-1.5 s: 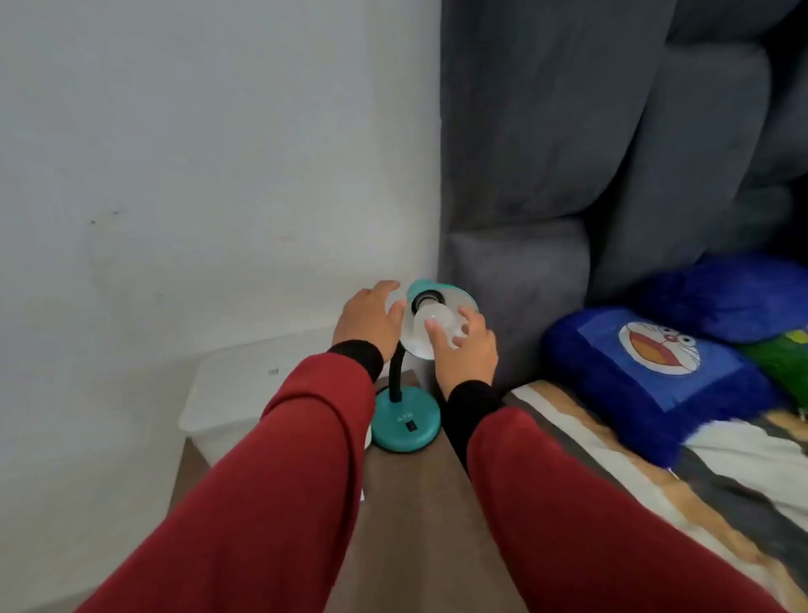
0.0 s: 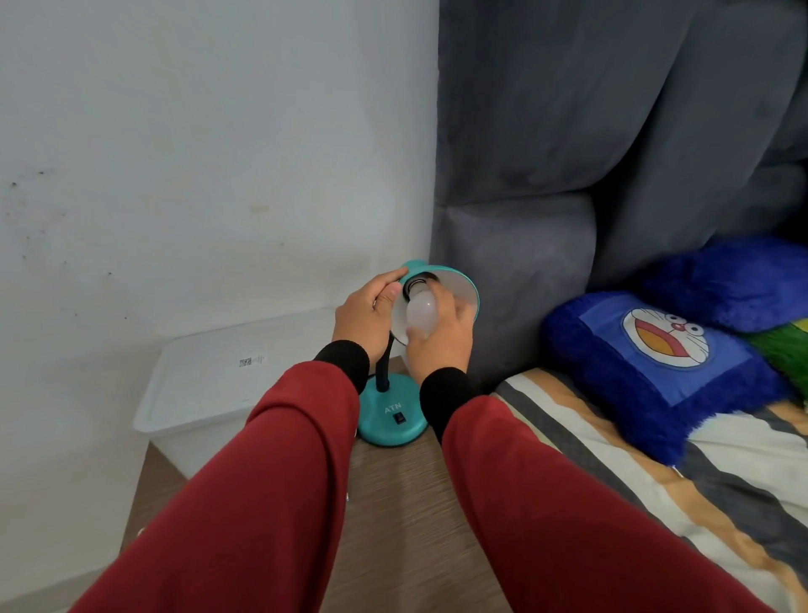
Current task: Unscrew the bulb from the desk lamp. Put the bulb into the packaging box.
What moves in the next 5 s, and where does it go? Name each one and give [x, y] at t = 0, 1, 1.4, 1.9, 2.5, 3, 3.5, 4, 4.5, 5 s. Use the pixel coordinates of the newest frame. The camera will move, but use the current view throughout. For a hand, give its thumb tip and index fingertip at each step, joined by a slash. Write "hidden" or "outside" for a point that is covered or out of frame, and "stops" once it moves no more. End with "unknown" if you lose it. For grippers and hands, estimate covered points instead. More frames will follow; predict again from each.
white light bulb: [423, 310] [426, 308] [429, 308] [429, 309] [433, 313] [447, 317] [421, 404] [376, 488] [363, 488] [361, 489]
blue and white bulb packaging box: hidden hidden hidden hidden hidden [328, 494] [328, 494] [314, 488] [305, 485] [305, 487]
left hand: [395, 283]/[407, 270] [395, 281]/[408, 270] [396, 282]/[408, 269] [394, 283]/[408, 270] [396, 281]/[408, 267] [366, 331]/[356, 331] [308, 439]/[290, 432] [304, 479]/[291, 441] [290, 471]/[291, 448] [283, 464]/[288, 437]
right hand: [412, 327]/[432, 279] [405, 320]/[442, 279] [403, 317]/[451, 278] [405, 301]/[443, 300] [413, 323]/[448, 288] [423, 319]/[457, 309] [390, 400]/[425, 386] [354, 487]/[390, 467] [345, 488]/[381, 467] [346, 476]/[386, 445]

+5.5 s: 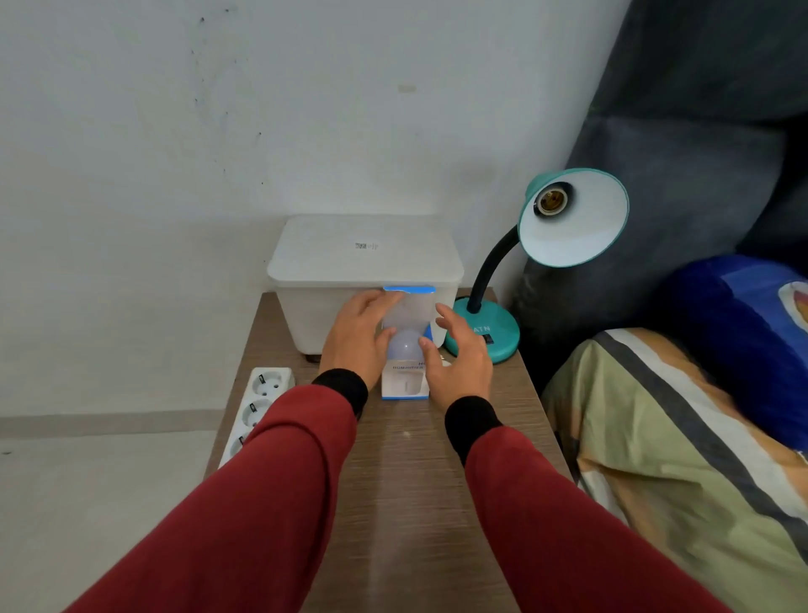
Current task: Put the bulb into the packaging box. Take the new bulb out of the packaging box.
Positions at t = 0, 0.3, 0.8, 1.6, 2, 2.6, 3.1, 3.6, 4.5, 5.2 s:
white light bulb: [404, 346] [404, 346] [404, 341] [472, 296] [460, 306] [447, 312] [517, 273] [612, 238] [577, 220] [589, 215]
left hand: [388, 326]/[397, 289] [394, 347]/[391, 284] [396, 346]/[391, 281] [396, 324]/[387, 317] [398, 344]/[405, 328] [404, 350]/[407, 343] [385, 316]/[388, 307] [534, 202]/[573, 149] [508, 182]/[590, 154] [504, 189]/[586, 157]
right hand: [422, 339]/[435, 305] [406, 347]/[419, 322] [397, 351]/[404, 319] [470, 283]/[483, 266] [463, 294]/[467, 275] [440, 301]/[446, 286] [495, 276]/[506, 240] [576, 260]/[617, 209] [549, 234]/[590, 197] [563, 213]/[612, 204]

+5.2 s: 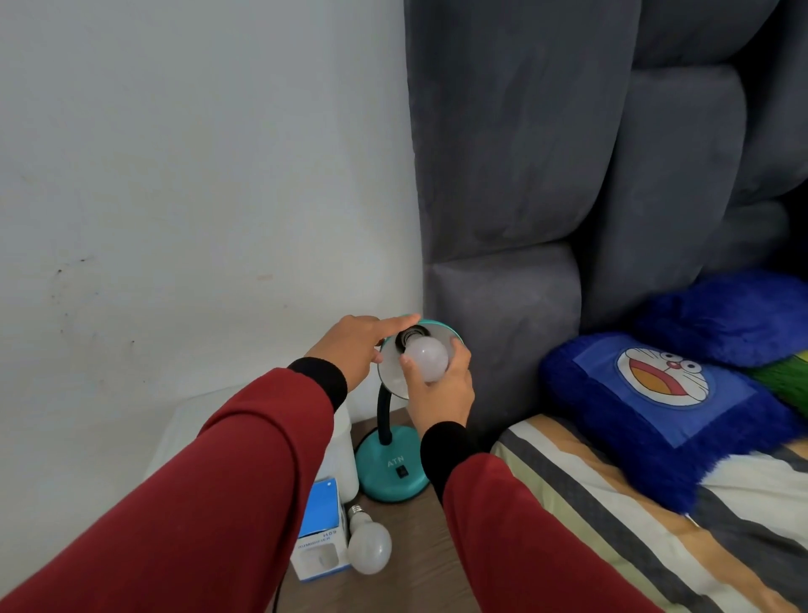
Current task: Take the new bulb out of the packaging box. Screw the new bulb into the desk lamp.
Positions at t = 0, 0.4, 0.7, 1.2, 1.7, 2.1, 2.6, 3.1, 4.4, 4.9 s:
left hand: [356, 345]/[413, 306] [358, 345]/[413, 306] [359, 345]/[414, 306] [360, 346]/[414, 306] [363, 344]/[415, 304] [362, 344]/[415, 306] [361, 345]/[415, 306] [360, 349]/[414, 308] [267, 418]/[257, 403] [108, 472]/[104, 460]
right hand: [405, 358]/[447, 336] [399, 370]/[446, 336] [397, 360]/[448, 341] [405, 355]/[437, 348] [397, 367]/[440, 340] [405, 353]/[433, 354] [398, 360]/[444, 340] [407, 353]/[438, 352] [404, 406]/[415, 363] [313, 423]/[340, 400]

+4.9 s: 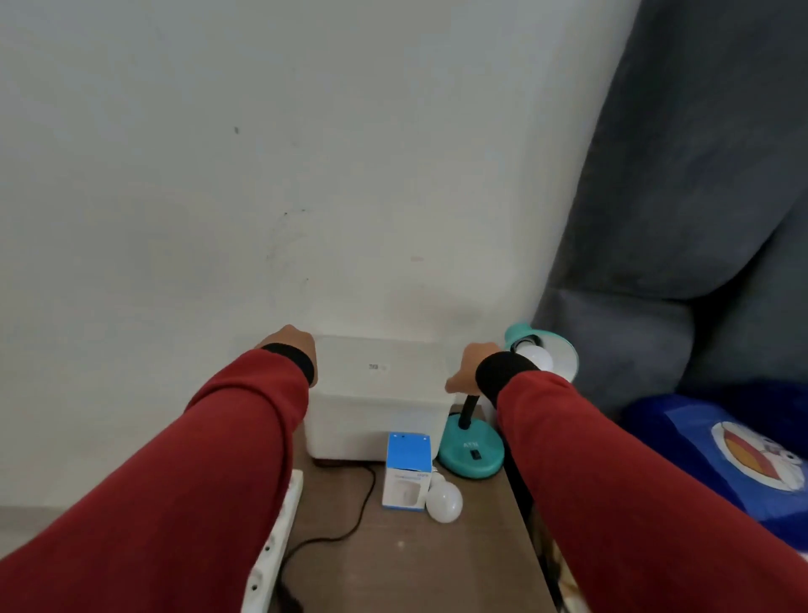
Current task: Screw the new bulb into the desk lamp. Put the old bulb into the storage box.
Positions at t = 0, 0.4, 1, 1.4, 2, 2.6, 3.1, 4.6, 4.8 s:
white light bulb: [443, 499] [443, 499] [443, 499] [443, 499] [443, 499] [443, 499] [443, 499] [445, 486] [462, 468]
white storage box lid: [377, 368] [377, 368] [372, 357] [374, 344] [384, 461] outside outside [381, 603] [381, 603]
left hand: [303, 366]/[295, 358] [335, 363]/[313, 344] [348, 362]/[324, 347] [346, 343]/[321, 328] [341, 451]/[308, 416] outside/[308, 569] outside/[302, 591] [329, 480]/[322, 474] [337, 462]/[330, 454]
right hand: [450, 382]/[468, 374] [414, 370]/[431, 351] [406, 368]/[431, 356] [409, 352]/[435, 343] [434, 464]/[467, 433] outside/[478, 580] outside/[463, 592] [428, 493]/[449, 464] [442, 470]/[463, 449]

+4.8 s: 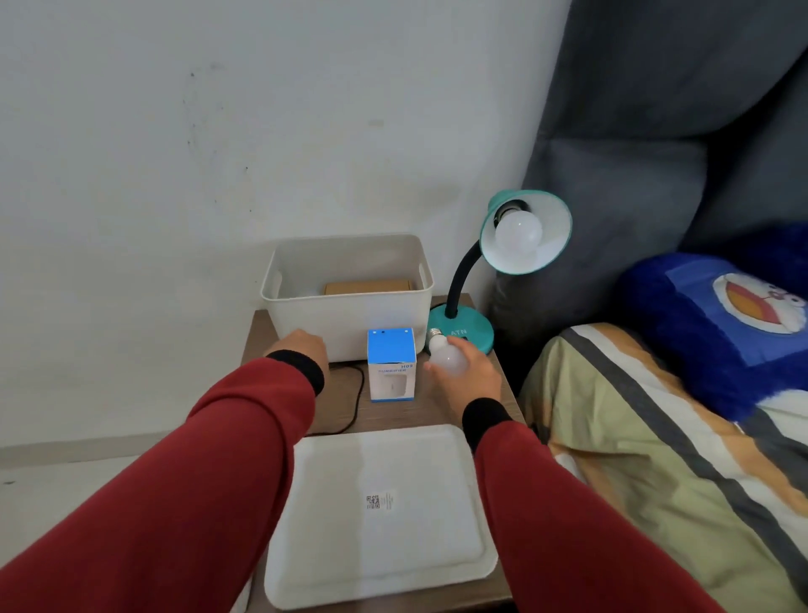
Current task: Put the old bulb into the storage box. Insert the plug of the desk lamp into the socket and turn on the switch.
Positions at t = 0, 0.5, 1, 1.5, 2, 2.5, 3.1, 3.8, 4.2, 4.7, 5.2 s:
white light bulb: [447, 355] [409, 241] [379, 269] [373, 283] [387, 279] [387, 279] [387, 279] [387, 279] [387, 279] hidden hidden
white storage box lid: [379, 509] [379, 509] [379, 509] [379, 509] [379, 509] [379, 509] [379, 509] [385, 484] [378, 417] [346, 255] [350, 253]
left hand: [314, 365]/[307, 358] [308, 257]/[301, 249] [312, 278]/[308, 279] [312, 286]/[310, 288] [299, 255]/[298, 250] [284, 372]/[271, 360] [340, 535]/[303, 477] [347, 551]/[293, 517] [327, 486]/[277, 442] [299, 295]/[237, 250] [314, 271]/[271, 247]
right hand: [426, 359]/[447, 336] [390, 248]/[402, 227] [363, 276]/[373, 260] [371, 294]/[372, 277] [388, 270]/[399, 262] [416, 363]/[429, 346] [439, 543]/[460, 478] [439, 514]/[470, 471] [450, 455]/[464, 403] [417, 256]/[433, 222] [402, 251]/[414, 232]

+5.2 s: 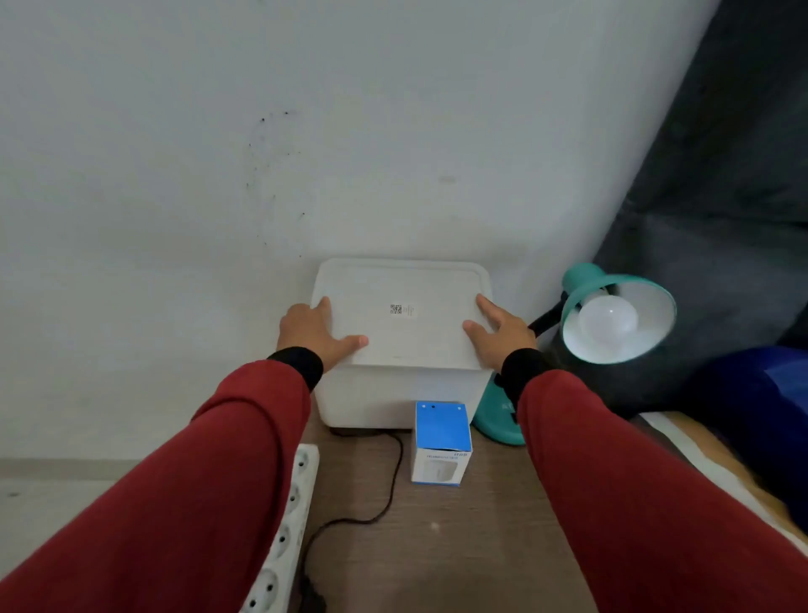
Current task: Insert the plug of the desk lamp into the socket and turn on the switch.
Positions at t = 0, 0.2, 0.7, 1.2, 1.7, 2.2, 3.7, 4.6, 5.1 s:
white storage box lid: [403, 311] [401, 315] [400, 325] stops
black plug with cord: [311, 599] [311, 599] [311, 599] [311, 599] [311, 599] [311, 599] [260, 578] [253, 596] [251, 595]
left hand: [367, 334]/[321, 300] [366, 331]/[322, 298] [366, 336]/[325, 321] [325, 354]/[304, 352] [233, 438]/[221, 434] [223, 589]/[195, 575] outside/[231, 585] outside/[234, 583] outside/[228, 607]
right hand: [465, 320]/[478, 296] [463, 323]/[474, 302] [459, 328]/[469, 315] [470, 352]/[479, 346] [405, 439]/[420, 425] [314, 575]/[327, 535] [255, 566]/[258, 526] [249, 591]/[244, 577] [266, 595]/[256, 523]

